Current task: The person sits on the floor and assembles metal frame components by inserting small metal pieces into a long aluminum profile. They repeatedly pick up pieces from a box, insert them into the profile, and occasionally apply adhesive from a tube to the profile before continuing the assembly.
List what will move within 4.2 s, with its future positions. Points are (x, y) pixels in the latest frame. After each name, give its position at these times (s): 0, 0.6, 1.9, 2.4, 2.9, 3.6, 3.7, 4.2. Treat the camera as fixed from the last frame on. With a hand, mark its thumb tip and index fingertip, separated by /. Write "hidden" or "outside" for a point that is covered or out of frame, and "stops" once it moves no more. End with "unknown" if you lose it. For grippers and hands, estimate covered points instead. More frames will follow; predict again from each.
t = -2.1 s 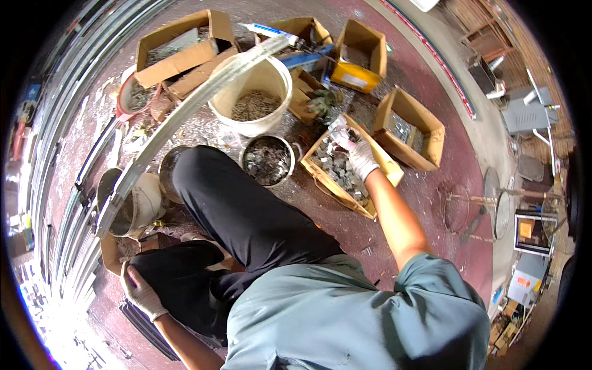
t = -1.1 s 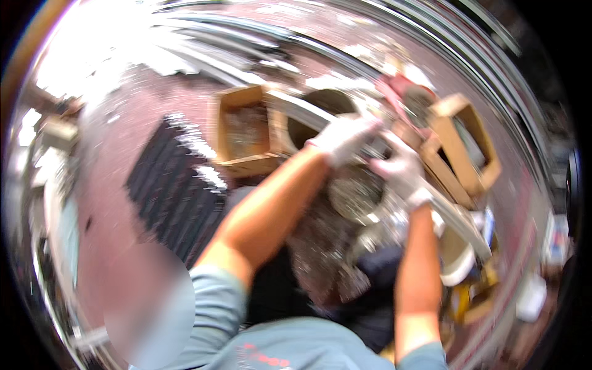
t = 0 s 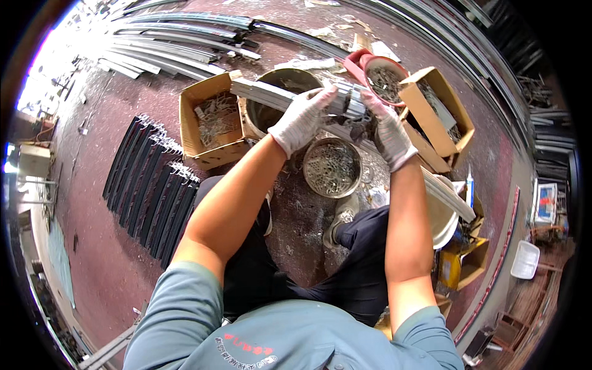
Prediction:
bunch of small silver metal pieces: (346, 102) (349, 103) (363, 110) (356, 104) (352, 105) (355, 104) (359, 106) (368, 112)
left hand: (333, 88)/(340, 91) (354, 114)/(352, 110) (361, 128)/(360, 117) (357, 117)/(352, 109) (344, 119)/(347, 108) (349, 121)/(350, 111) (350, 124)/(350, 113) (362, 137)/(364, 125)
right hand: (363, 92)/(360, 90) (367, 106)/(352, 113) (370, 119)/(376, 108) (354, 115)/(370, 103) (345, 113)/(362, 96) (348, 118)/(376, 98) (343, 120)/(377, 99) (356, 118)/(380, 104)

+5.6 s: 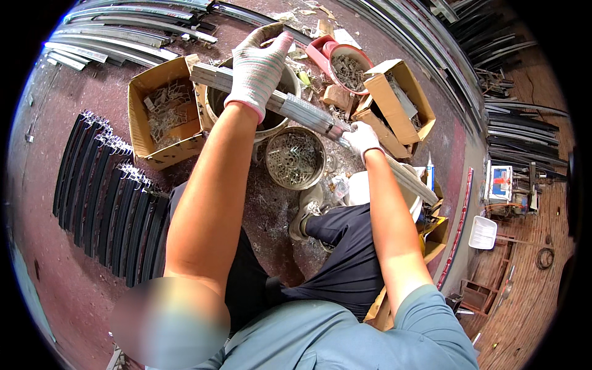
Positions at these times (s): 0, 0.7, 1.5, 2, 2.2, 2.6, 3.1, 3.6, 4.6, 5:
bunch of small silver metal pieces: hidden hidden hidden hidden hidden hidden hidden hidden (358, 280) (359, 264)
left hand: (294, 35)/(287, 28) (307, 49)/(297, 43) (304, 49)/(299, 44) (275, 44)/(274, 42) (235, 68)/(234, 56) (206, 108)/(194, 101) (198, 167)/(187, 154) (189, 166)/(178, 153) (185, 167)/(174, 154) (190, 171)/(177, 157)
right hand: (343, 136)/(352, 128) (331, 142)/(341, 127) (350, 136)/(355, 123) (404, 225)/(409, 220) (379, 272)/(377, 272) (352, 282)/(361, 276) (346, 271)/(351, 268) (347, 269)/(350, 269) (369, 276)/(366, 273) (346, 268)/(350, 261)

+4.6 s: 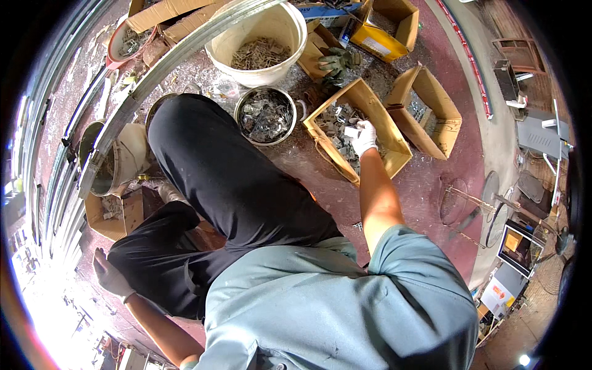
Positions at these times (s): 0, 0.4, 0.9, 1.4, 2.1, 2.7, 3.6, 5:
bunch of small silver metal pieces: (352, 132) (338, 116) (334, 127) (349, 113) (303, 44) (64, 139) (61, 163) (76, 144)
left hand: (97, 253)/(98, 249) (97, 253)/(98, 249) (97, 253)/(98, 248) (100, 238)/(99, 232) (113, 161)/(112, 149) (55, 150)/(64, 140) (59, 172)/(61, 158) (85, 145)/(79, 149)
right hand: (358, 119)/(352, 119) (328, 133)/(329, 121) (333, 132)/(336, 124) (359, 119)/(358, 117) (312, 59)/(309, 58) (85, 137)/(82, 125) (67, 156)/(70, 149) (74, 160)/(82, 131)

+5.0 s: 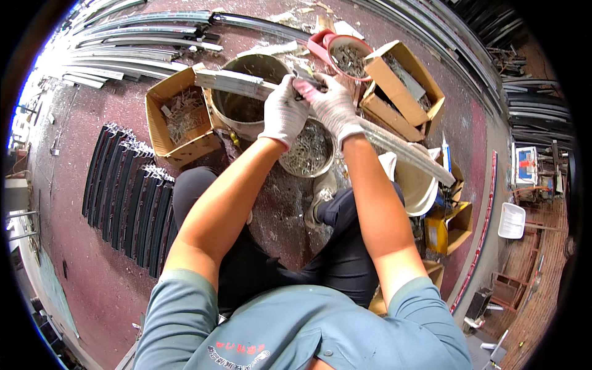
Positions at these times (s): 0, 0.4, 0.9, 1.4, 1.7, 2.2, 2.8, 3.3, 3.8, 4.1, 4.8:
bunch of small silver metal pieces: (306, 79) (365, 101) (357, 128) (367, 128) (371, 131) hidden hidden hidden hidden hidden hidden
left hand: (311, 94)/(302, 85) (295, 66)/(274, 45) (280, 49)/(264, 42) (278, 52)/(268, 45) (273, 67)/(273, 61) (263, 94)/(266, 89) (266, 87)/(272, 81) (267, 91)/(276, 81) (237, 87)/(246, 81) (236, 103)/(246, 85) (194, 116)/(199, 99)
right hand: (297, 85)/(312, 77) (362, 97)/(369, 100) (354, 121)/(370, 123) (368, 125)/(365, 124) (379, 123)/(376, 113) (368, 120)/(360, 112) (389, 122)/(384, 113) (403, 198)/(407, 188) (410, 266)/(413, 263) (382, 263)/(389, 260) (381, 259)/(385, 255)

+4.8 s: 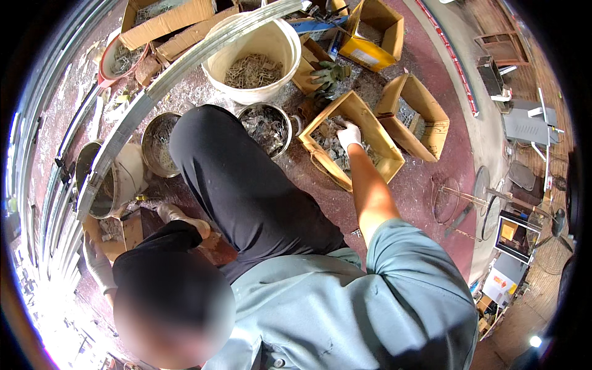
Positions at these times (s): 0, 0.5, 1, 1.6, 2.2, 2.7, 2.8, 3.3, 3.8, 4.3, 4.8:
bunch of small silver metal pieces: hidden hidden hidden hidden (339, 96) (99, 117) (98, 133) (78, 178) (71, 208) (75, 198) (88, 138)
left hand: (96, 244)/(87, 233) (96, 236)/(88, 225) (96, 234)/(90, 223) (97, 235)/(91, 226) (114, 196)/(107, 181) (90, 145)/(89, 130) (89, 155)/(90, 143) (70, 196)/(72, 193) (72, 218)/(63, 218) (84, 207)/(65, 205) (84, 192)/(67, 193)
right hand: (338, 130)/(339, 122) (334, 142)/(336, 134) (338, 139)/(340, 130) (327, 134)/(327, 132) (335, 97)/(332, 93) (112, 100)/(113, 93) (107, 116)/(107, 109) (85, 159)/(89, 153) (77, 192)/(82, 188) (79, 200)/(78, 186) (86, 136)/(88, 122)

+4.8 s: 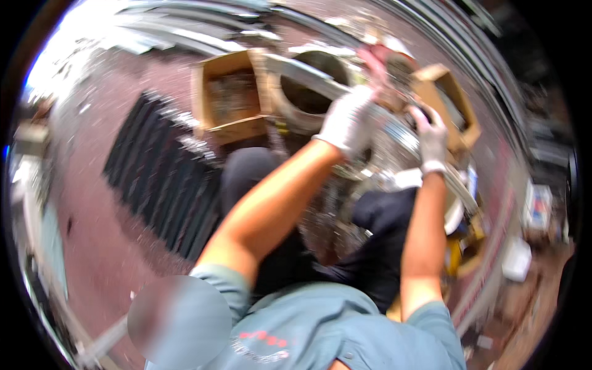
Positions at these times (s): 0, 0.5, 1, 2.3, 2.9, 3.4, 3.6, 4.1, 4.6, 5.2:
bunch of small silver metal pieces: (407, 105) (421, 148) (421, 150) hidden hidden hidden hidden hidden hidden hidden
bunch of small silver metal pieces: hidden hidden hidden hidden hidden hidden hidden (386, 286) (444, 234) (406, 97)
left hand: (385, 116)/(386, 92) (392, 92)/(377, 62) (406, 92)/(395, 71) (317, 87)/(319, 73) (295, 117)/(285, 112) (314, 126)/(310, 123) (326, 130)/(322, 126) (356, 152)/(355, 146) (397, 168)/(395, 161) (395, 98)/(391, 88)
right hand: (416, 110)/(419, 105) (423, 145)/(430, 148) (427, 155)/(427, 146) (384, 284)/(385, 282) (377, 270)/(379, 275) (382, 280)/(383, 277) (380, 283)/(385, 278) (388, 288)/(392, 281) (447, 234)/(452, 230) (406, 100)/(410, 96)

